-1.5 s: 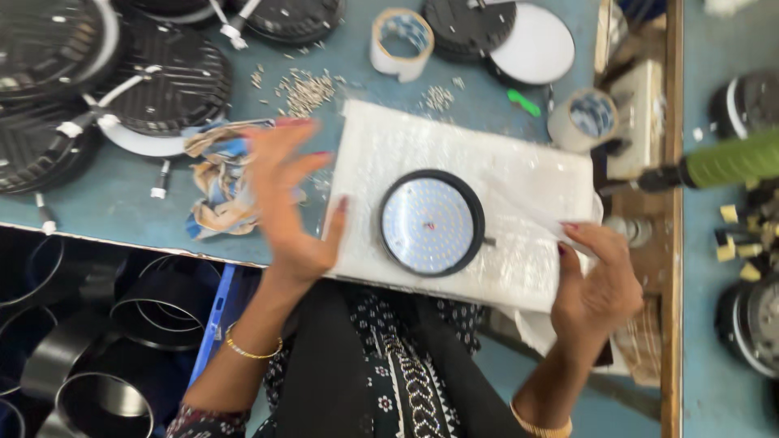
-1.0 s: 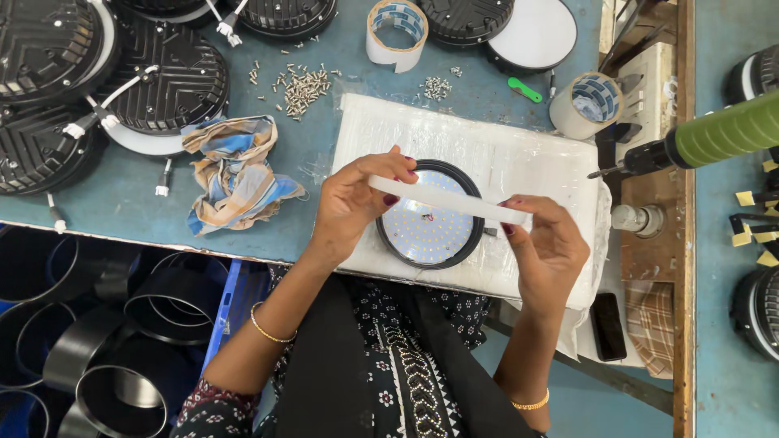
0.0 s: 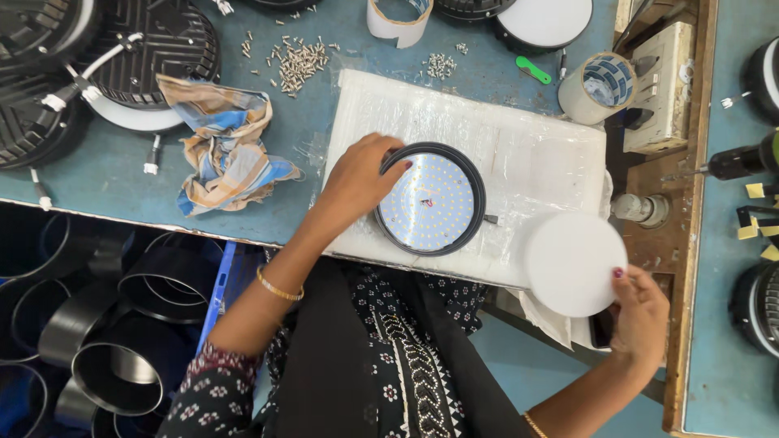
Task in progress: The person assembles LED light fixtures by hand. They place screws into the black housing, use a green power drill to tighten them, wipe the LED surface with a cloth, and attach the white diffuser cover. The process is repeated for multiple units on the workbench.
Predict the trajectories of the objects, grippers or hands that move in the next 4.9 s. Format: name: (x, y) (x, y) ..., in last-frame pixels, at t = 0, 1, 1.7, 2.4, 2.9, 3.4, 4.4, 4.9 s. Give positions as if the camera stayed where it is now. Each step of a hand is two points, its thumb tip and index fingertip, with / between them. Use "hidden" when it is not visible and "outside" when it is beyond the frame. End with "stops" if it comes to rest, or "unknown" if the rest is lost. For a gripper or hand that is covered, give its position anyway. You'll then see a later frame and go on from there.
round black LED light housing: (430, 198) (435, 204) (429, 225) (433, 229) (431, 232) (431, 246) (373, 195) (386, 199)
white round diffuser cover: (576, 264) (422, 274) (429, 266) (435, 244) (433, 246) hidden hidden hidden
left hand: (406, 165)/(400, 154) (443, 219)/(443, 182) (427, 251)/(436, 209) (438, 262)/(439, 206) (437, 261)/(434, 212) (430, 271)/(433, 233) (373, 215)/(364, 180) (386, 220)/(382, 186)
right hand: (628, 272)/(624, 271) (477, 296)/(471, 287) (470, 269)/(469, 254) (449, 245)/(479, 235) (447, 247)/(479, 242) (443, 255)/(488, 252) (476, 87)/(467, 79) (442, 66)/(444, 63)

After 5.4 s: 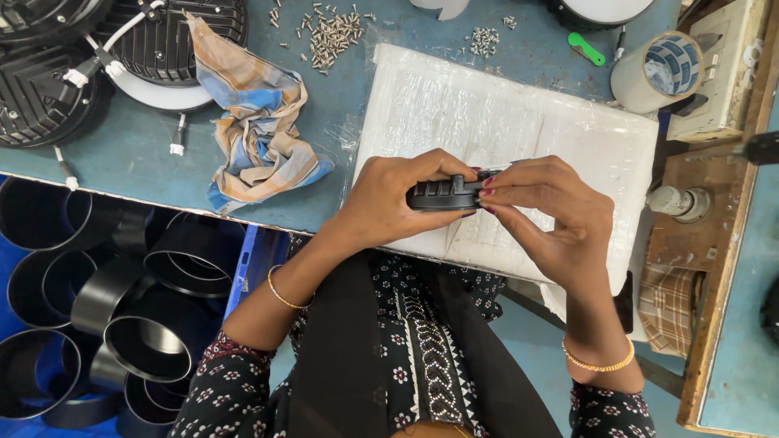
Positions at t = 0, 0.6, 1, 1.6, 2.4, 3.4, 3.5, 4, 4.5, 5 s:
round black LED light housing: (456, 195) (458, 195) (420, 198) (416, 198) (437, 195) (459, 192) (459, 190) (458, 189) (464, 183) (463, 179)
green power drill: (764, 148) (764, 148) (764, 148) (764, 148) outside (737, 228) (721, 220) (701, 200) (684, 192) (655, 186)
small silver screw: (478, 201) hidden hidden (455, 210) (444, 200) (476, 199) (478, 199) (479, 197) hidden hidden
left hand: (468, 212)/(467, 176) (465, 215)/(468, 175) (435, 214)/(441, 175) (432, 215)/(434, 177) (432, 212)/(440, 176) (464, 215)/(464, 178) (464, 214)/(465, 177) (465, 212)/(466, 175) (473, 208)/(471, 169) (472, 202)/(468, 161)
right hand: (484, 203)/(487, 191) (487, 215)/(483, 201) (462, 221)/(462, 208) (458, 217)/(452, 202) outside outside outside/(766, 180) outside/(748, 161) outside/(736, 150) outside/(703, 171)

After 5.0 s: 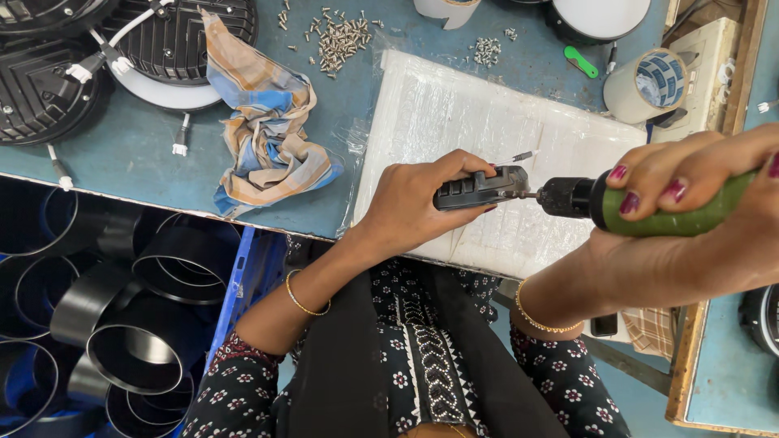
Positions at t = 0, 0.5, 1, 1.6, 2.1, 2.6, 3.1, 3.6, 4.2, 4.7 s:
round black LED light housing: (481, 189) (479, 189) (472, 152) (529, 148) (505, 208) (499, 210) (483, 199) (482, 196) (480, 201) (473, 203)
white round diffuser cover: hidden hidden (480, 169) (528, 151) hidden hidden hidden hidden hidden hidden
green power drill: (676, 201) (662, 199) outside hidden hidden (753, 163) stops
small silver screw: hidden hidden hidden hidden hidden hidden hidden hidden (508, 58) (505, 181)
left hand: (489, 211)/(487, 171) (487, 211)/(484, 174) (477, 169)/(468, 127) (481, 156)/(455, 88) (495, 227)/(497, 185) (508, 234)/(511, 183) (494, 223)/(499, 182) (492, 220)/(494, 180) (488, 225)/(493, 182) (482, 224)/(485, 184)
right hand: outside/(716, 188) (757, 166)/(699, 162) outside (564, 183)/(575, 159) (515, 227)/(531, 183) (527, 210)/(525, 181) (514, 77)/(516, 50) (503, 51)/(504, 45) (503, 62)/(512, 56) (518, 176)/(519, 163)

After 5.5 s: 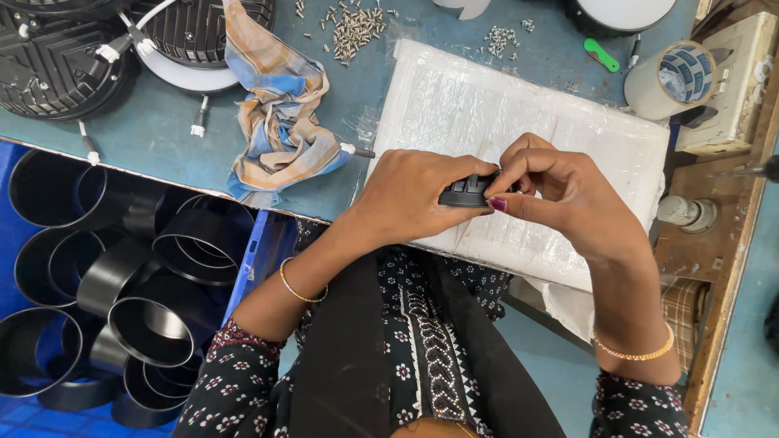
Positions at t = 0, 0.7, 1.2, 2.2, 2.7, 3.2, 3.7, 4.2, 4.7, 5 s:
round black LED light housing: (472, 192) (472, 180) (480, 180) (481, 178) (483, 178) (459, 193) (422, 178) (492, 192) (474, 203) (483, 205)
white round diffuser cover: hidden hidden hidden hidden hidden hidden (422, 184) (492, 192) (474, 203) (482, 204)
green power drill: hidden hidden (742, 162) (698, 189) (687, 198) (705, 154) (712, 85) outside stops
left hand: (490, 209)/(489, 174) (481, 203)/(485, 159) (486, 202)/(491, 160) (492, 201)/(492, 161) (496, 197)/(494, 159) (469, 212)/(470, 168) (405, 160)/(404, 128) (451, 146)/(458, 146) (431, 190)/(428, 155) (448, 202)/(445, 164)

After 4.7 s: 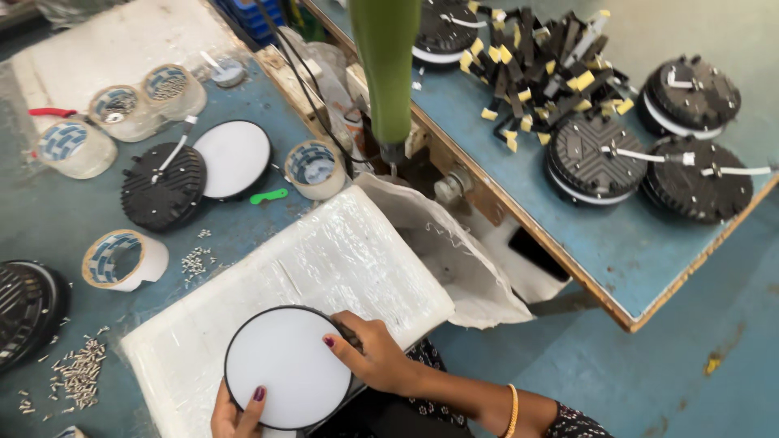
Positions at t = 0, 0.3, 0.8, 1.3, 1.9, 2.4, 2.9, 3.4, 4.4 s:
round black LED light housing: (290, 367) (292, 365) (273, 379) (277, 379) (307, 333) (306, 331) (302, 327) (298, 318) (283, 379)
white round diffuser cover: (290, 367) (291, 365) (273, 379) (277, 379) (307, 333) (306, 331) (302, 327) (298, 318) (283, 379)
left hand: (264, 386)/(246, 357) (270, 392)/(251, 358) (241, 417)/(230, 370) (240, 407)/(242, 371) (268, 362)/(262, 331) (264, 357)/(269, 329) (264, 353)/(269, 332) (257, 345)/(265, 321) (236, 406)/(246, 381)
right hand: (330, 341)/(329, 332) (325, 334)/(323, 326) (315, 342)/(318, 336) (312, 346)/(313, 340) (335, 307)/(344, 317) (332, 299)/(336, 303) (329, 294)/(343, 313) (324, 288)/(331, 301) (310, 342)/(320, 345)

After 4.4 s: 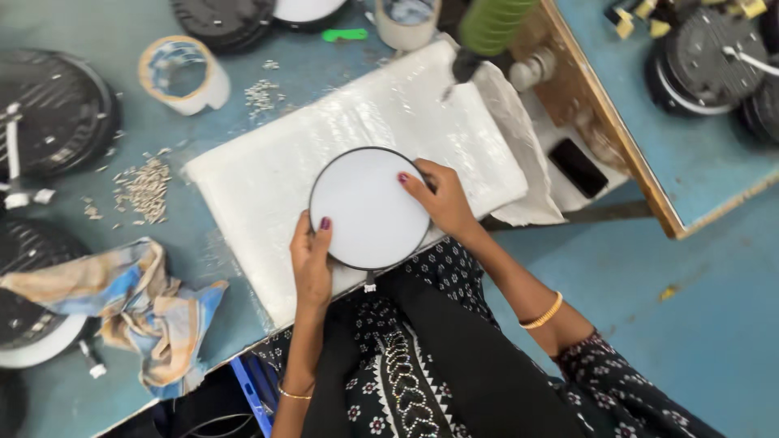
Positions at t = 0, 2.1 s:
round black LED light housing: (370, 208) outside
white round diffuser cover: (370, 208) outside
left hand: (329, 223)/(330, 206) (341, 228)/(351, 223)
right hand: (403, 177)/(405, 185) outside

